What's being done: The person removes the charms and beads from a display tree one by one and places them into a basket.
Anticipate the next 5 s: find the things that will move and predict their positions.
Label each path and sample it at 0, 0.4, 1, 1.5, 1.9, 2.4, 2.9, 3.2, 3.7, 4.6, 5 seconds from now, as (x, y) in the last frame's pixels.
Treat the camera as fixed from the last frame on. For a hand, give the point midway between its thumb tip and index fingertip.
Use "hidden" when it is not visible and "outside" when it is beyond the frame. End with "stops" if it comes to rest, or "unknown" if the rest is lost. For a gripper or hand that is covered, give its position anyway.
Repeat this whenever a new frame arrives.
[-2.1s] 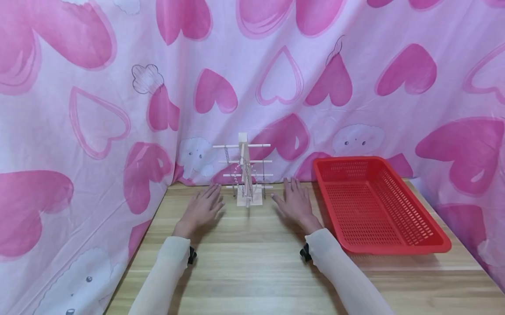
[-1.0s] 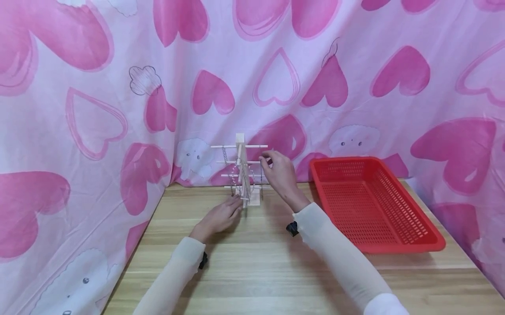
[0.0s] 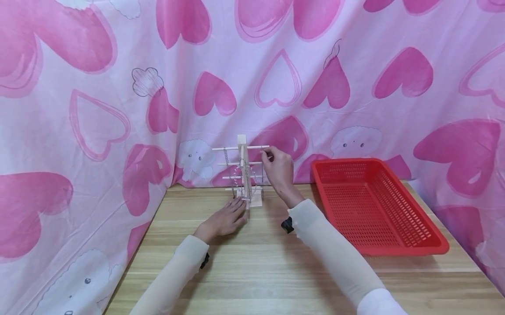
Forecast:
thin silver chain with small charm: (263, 178) (266, 176) (284, 172) (289, 161) (301, 158) (326, 150) (348, 151) (359, 154) (374, 156) (376, 169) (371, 179)
right hand: (263, 151) (268, 148) (285, 139) (293, 126) (308, 120) (336, 111) (365, 110) (378, 110) (395, 116) (394, 139) (389, 151)

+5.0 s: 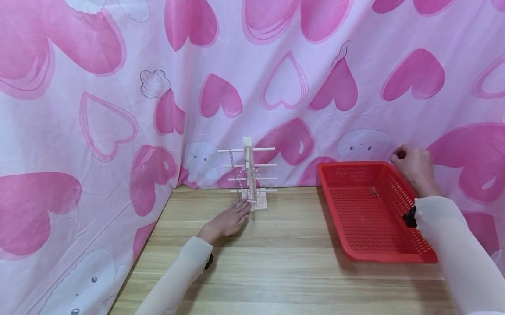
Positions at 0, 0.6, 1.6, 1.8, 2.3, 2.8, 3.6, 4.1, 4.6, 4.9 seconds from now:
thin silver chain with small charm: (379, 183) (373, 190) stops
right hand: (397, 154) (388, 172) (377, 172) (360, 161) (317, 152) (276, 154) (250, 164) stops

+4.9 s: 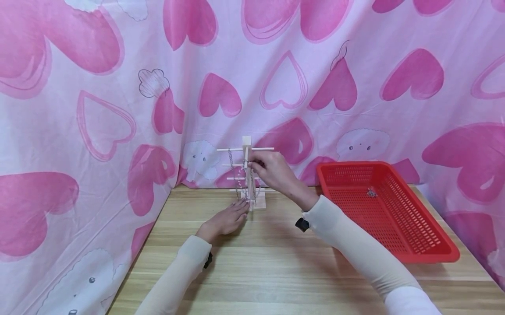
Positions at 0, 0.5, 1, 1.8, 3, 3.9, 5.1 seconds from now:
silver chain with bar pendant: (252, 184) (252, 184) (251, 183) (253, 181) (284, 172) (313, 161) (353, 165)
right hand: (248, 165) (248, 163) (247, 163) (253, 158) (287, 146) (322, 135) (367, 137)

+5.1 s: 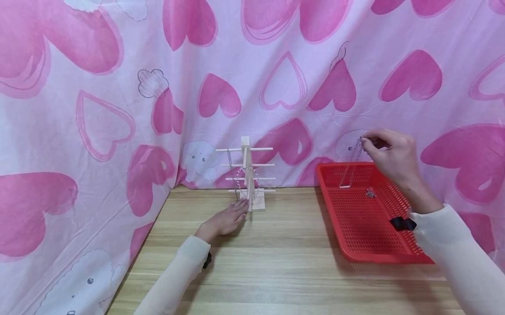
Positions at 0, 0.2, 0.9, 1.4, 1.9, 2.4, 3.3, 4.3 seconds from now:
silver chain with bar pendant: (352, 165) (356, 167) (365, 165) (367, 164) (370, 166) (366, 172) (363, 184) (361, 192)
right hand: (366, 137) (371, 138) (381, 136) (384, 138) (386, 141) (381, 148) (376, 165) (374, 181)

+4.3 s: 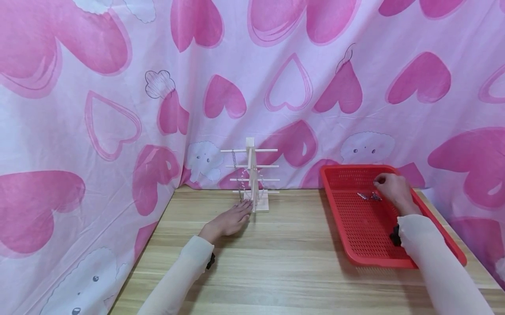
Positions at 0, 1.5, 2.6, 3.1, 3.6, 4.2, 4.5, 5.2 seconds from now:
right hand: (379, 184) (368, 178) (309, 166) (281, 170) (262, 170) (255, 172) stops

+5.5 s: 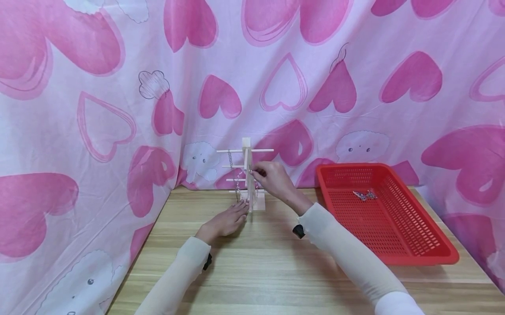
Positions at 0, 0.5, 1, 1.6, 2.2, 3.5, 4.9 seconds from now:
white pearl bead loop: (248, 186) (247, 190) (246, 193) (246, 197) (249, 193) (270, 184) (318, 172)
right hand: (251, 173) (250, 175) (249, 178) (249, 181) (253, 178) (278, 168) (331, 153)

